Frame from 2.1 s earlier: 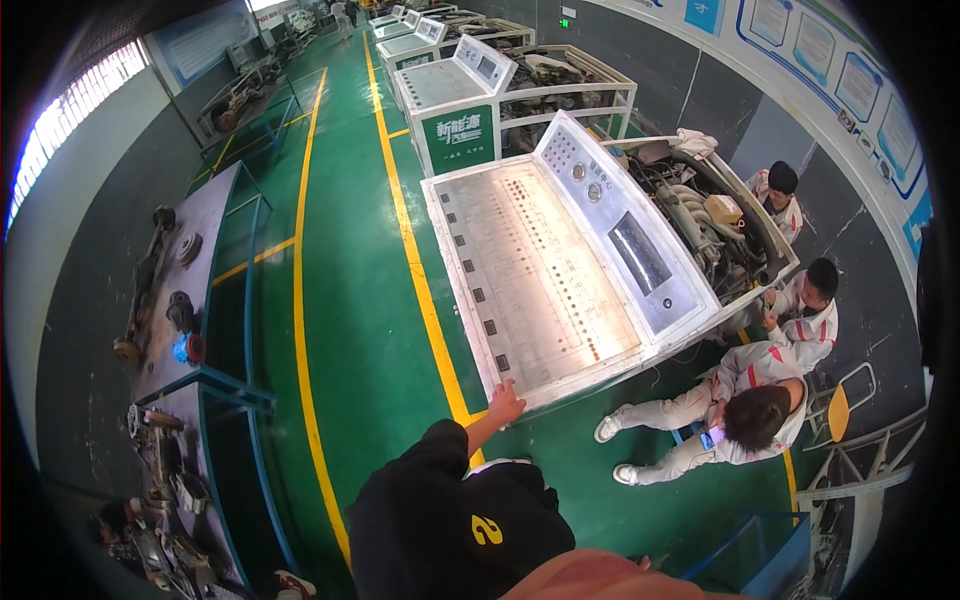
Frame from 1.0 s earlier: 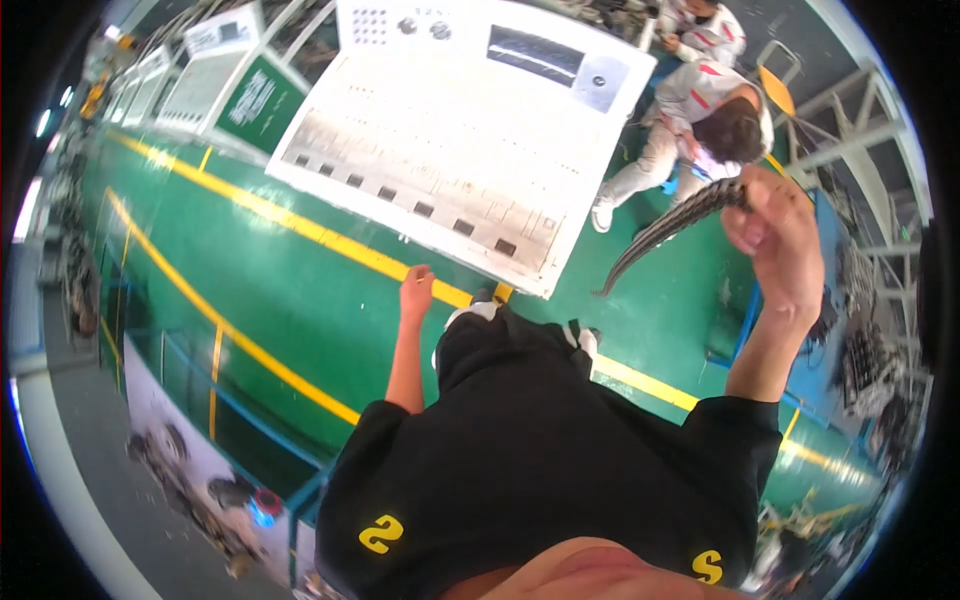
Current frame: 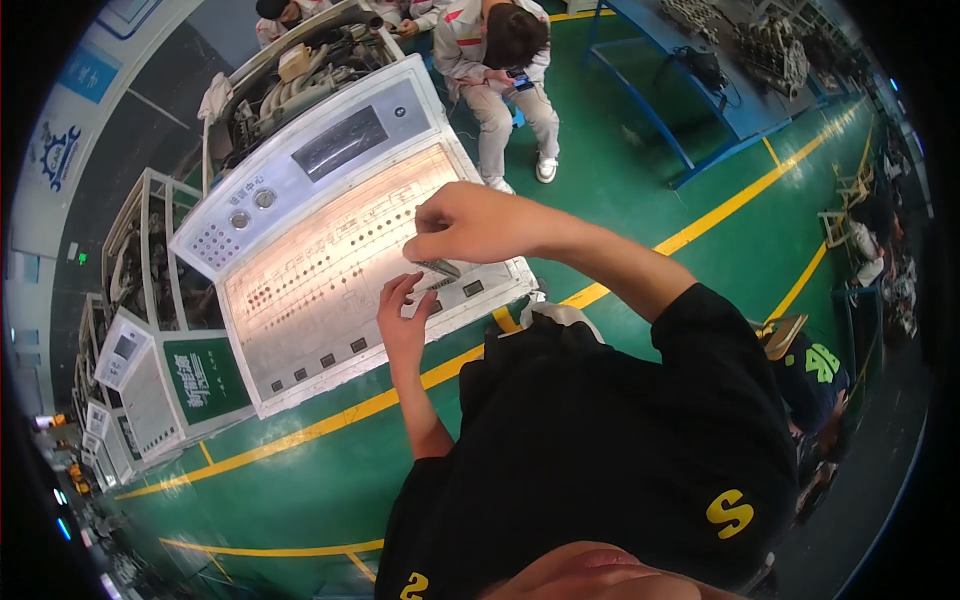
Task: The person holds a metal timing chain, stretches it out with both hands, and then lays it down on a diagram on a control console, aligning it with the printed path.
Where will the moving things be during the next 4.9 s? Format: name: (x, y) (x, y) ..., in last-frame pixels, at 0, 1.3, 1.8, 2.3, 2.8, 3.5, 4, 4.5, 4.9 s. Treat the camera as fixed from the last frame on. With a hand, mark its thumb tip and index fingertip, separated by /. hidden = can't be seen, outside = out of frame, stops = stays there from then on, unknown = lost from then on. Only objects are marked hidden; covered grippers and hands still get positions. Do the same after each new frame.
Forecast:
metal timing chain loop: (441, 268) (440, 273) (440, 275) (437, 275) (432, 277) (437, 253) (404, 235) (414, 270) (397, 258)
right hand: (420, 253)/(444, 256) (450, 269)/(458, 269) (461, 283)/(449, 270) (457, 283)/(450, 273) (454, 281)/(449, 273) (495, 202)/(489, 190) (494, 171)/(490, 149) (481, 207)/(475, 193) (475, 196)/(465, 179)

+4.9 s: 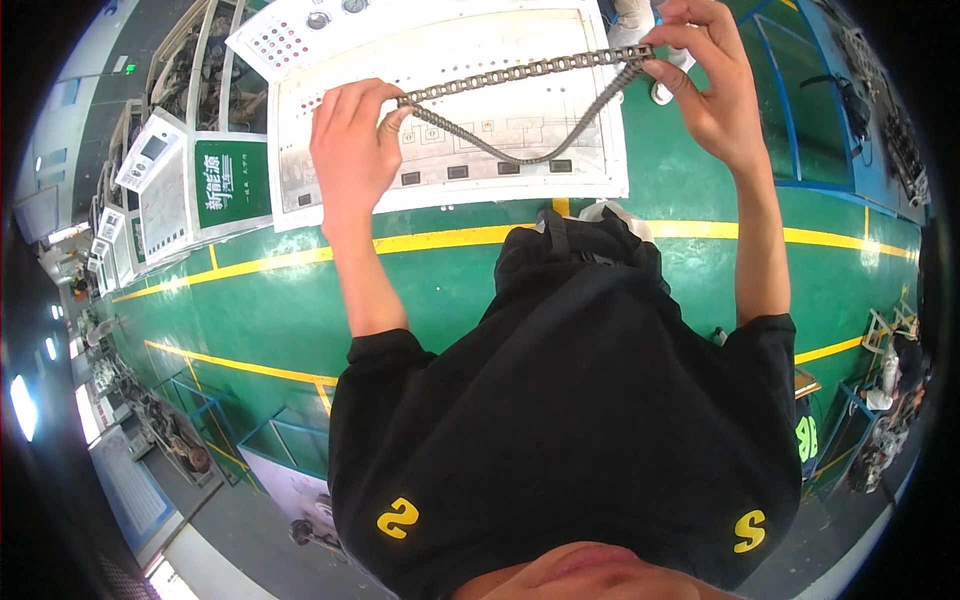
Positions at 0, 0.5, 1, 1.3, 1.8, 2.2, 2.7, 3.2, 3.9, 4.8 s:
metal timing chain loop: (525, 90) (491, 60) (490, 78) (465, 86) (472, 121) (465, 123) (453, 130) (447, 133) (448, 137) (454, 148)
left hand: (404, 110)/(397, 95) (362, 89)/(357, 75) (378, 103)/(376, 89) (373, 106)/(378, 83) (397, 75)/(395, 62) (396, 91)/(396, 77) (386, 99)/(388, 85) (388, 106)/(391, 94) (386, 119)/(389, 109) (385, 132)/(388, 121)
right hand: (654, 69)/(656, 45) (608, 32)/(608, 13) (572, 56)/(575, 43) (553, 82)/(544, 68) (504, 83)/(512, 84) (512, 103)/(520, 104) (503, 122)/(510, 126) (493, 137)/(500, 135) (501, 136)/(507, 135) (491, 157)/(497, 155)

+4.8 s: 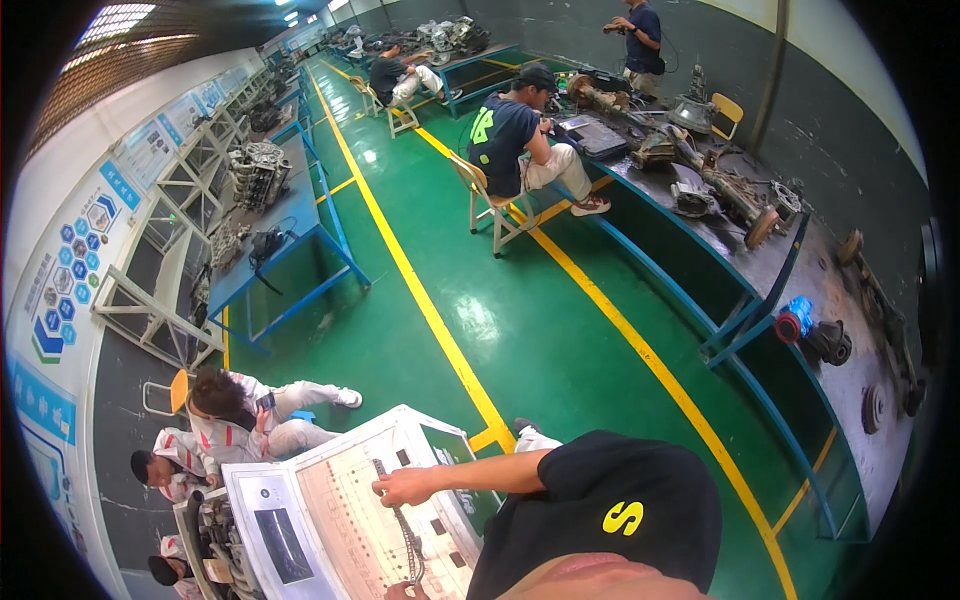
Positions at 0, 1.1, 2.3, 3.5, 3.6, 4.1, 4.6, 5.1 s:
metal timing chain loop: (408, 534) (409, 530) (407, 524) (395, 544) (386, 545) (336, 560) (332, 552) (338, 520)
left hand: (416, 586)/(407, 585) (434, 587)/(428, 586) (427, 584)/(419, 585) (425, 587)/(416, 588) (416, 590)/(407, 590) (347, 597)/(340, 599) (324, 585)/(318, 587) (318, 555)/(315, 556)
right hand: (399, 507)/(396, 504) (416, 517)/(408, 517) (407, 512)/(397, 513) (394, 496)/(379, 502) (379, 499)/(367, 504) (304, 500)/(292, 503) (289, 490)/(281, 488) (301, 475)/(294, 474)

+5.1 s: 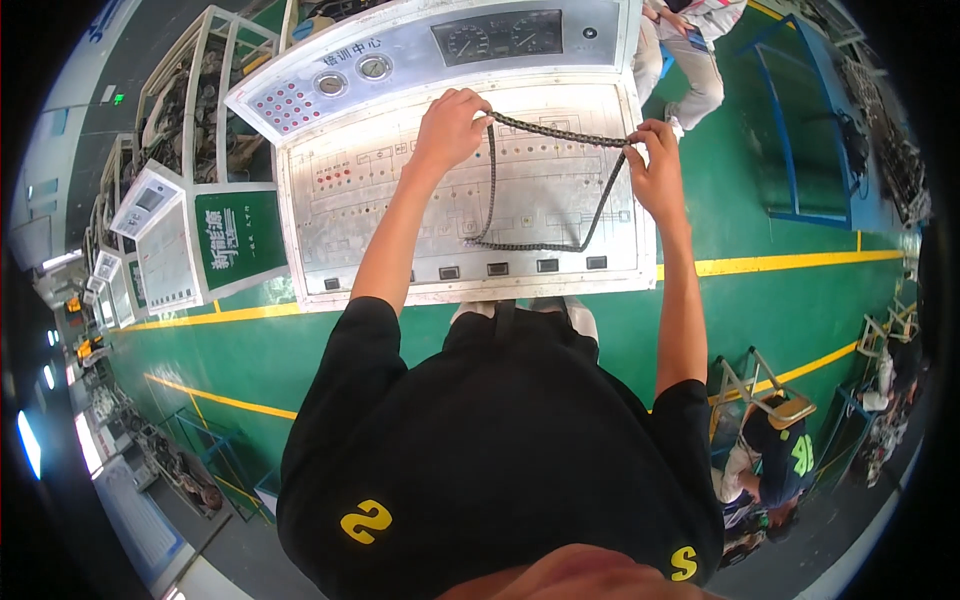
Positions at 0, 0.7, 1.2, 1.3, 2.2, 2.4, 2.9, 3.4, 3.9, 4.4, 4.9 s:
metal timing chain loop: (546, 180) (551, 155) (491, 161) (491, 164) (507, 172) (509, 174) (502, 180) (506, 181) (492, 183) (482, 192) (480, 194)
left hand: (490, 118)/(488, 111) (483, 89)/(479, 81) (402, 116)/(397, 112) (412, 108)/(406, 105) (468, 169)/(459, 171) (469, 187)/(460, 189) (438, 199)/(432, 202) (434, 215)/(428, 219) (417, 248)/(410, 253) (389, 267)/(382, 274) (380, 261)/(375, 267)
right hand: (630, 149)/(635, 139) (625, 127)/(627, 118) (535, 98)/(535, 93) (531, 93)/(531, 88) (550, 161)/(561, 158) (545, 173)/(556, 173) (570, 186)/(577, 187) (575, 184)/(583, 183) (571, 183)/(578, 180) (552, 189)/(558, 188) (551, 189)/(561, 188)

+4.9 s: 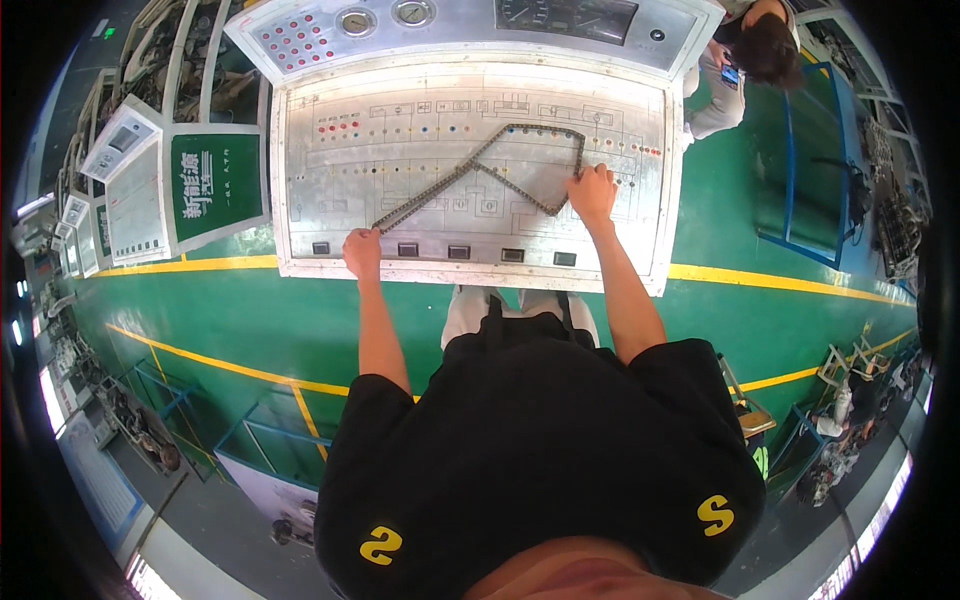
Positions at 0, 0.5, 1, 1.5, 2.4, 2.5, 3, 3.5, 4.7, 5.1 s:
left hand: (375, 229)/(368, 234) (368, 228)/(361, 234) (375, 234)/(367, 238) (407, 230)/(398, 223) (394, 234)/(389, 231) (395, 215)/(390, 212) (445, 179)/(437, 171) (467, 171)/(458, 162) (452, 126)/(450, 122) (440, 160)/(431, 152)
right hand: (574, 179)/(583, 179) (569, 178)/(578, 179) (572, 192)/(581, 188) (554, 228)/(560, 218) (520, 222)/(524, 212) (527, 220)/(531, 208) (542, 264)/(553, 260) (538, 321)/(554, 318) (593, 271)/(602, 262) (569, 243)/(581, 233)

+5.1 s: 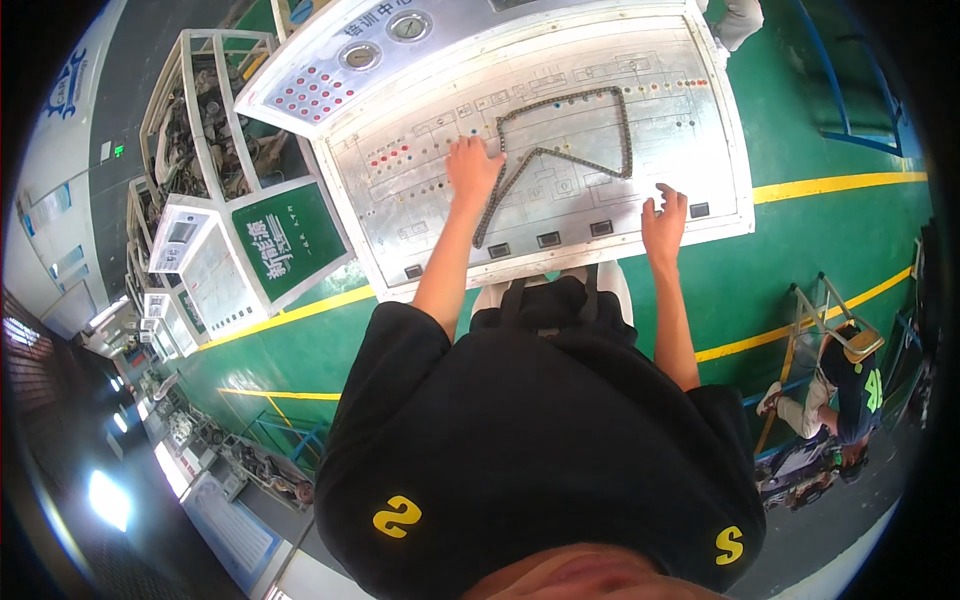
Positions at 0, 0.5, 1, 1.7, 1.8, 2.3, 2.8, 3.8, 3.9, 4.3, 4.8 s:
metal timing chain loop: (552, 145) (549, 142) (533, 148) (535, 136) (538, 137) (534, 137) (538, 132) (532, 136) stops
left hand: (498, 155)/(486, 150) (486, 179)/(479, 178) (463, 174)/(453, 170) (437, 138)/(426, 137) (437, 137)/(426, 137) (428, 132)/(416, 135) (426, 140)/(413, 141) (426, 154)/(411, 152) (427, 154)/(413, 153) (424, 155)/(415, 156) (420, 159)/(416, 156)
right hand: (650, 199)/(658, 186) (582, 232)/(592, 218) (558, 237)/(565, 225) (568, 234)/(576, 224) (567, 231)/(575, 221) (565, 231)/(573, 221) (567, 231)/(575, 221) (520, 191)/(517, 185) (519, 192)/(517, 186) (515, 195)/(513, 186) (510, 195)/(506, 185)

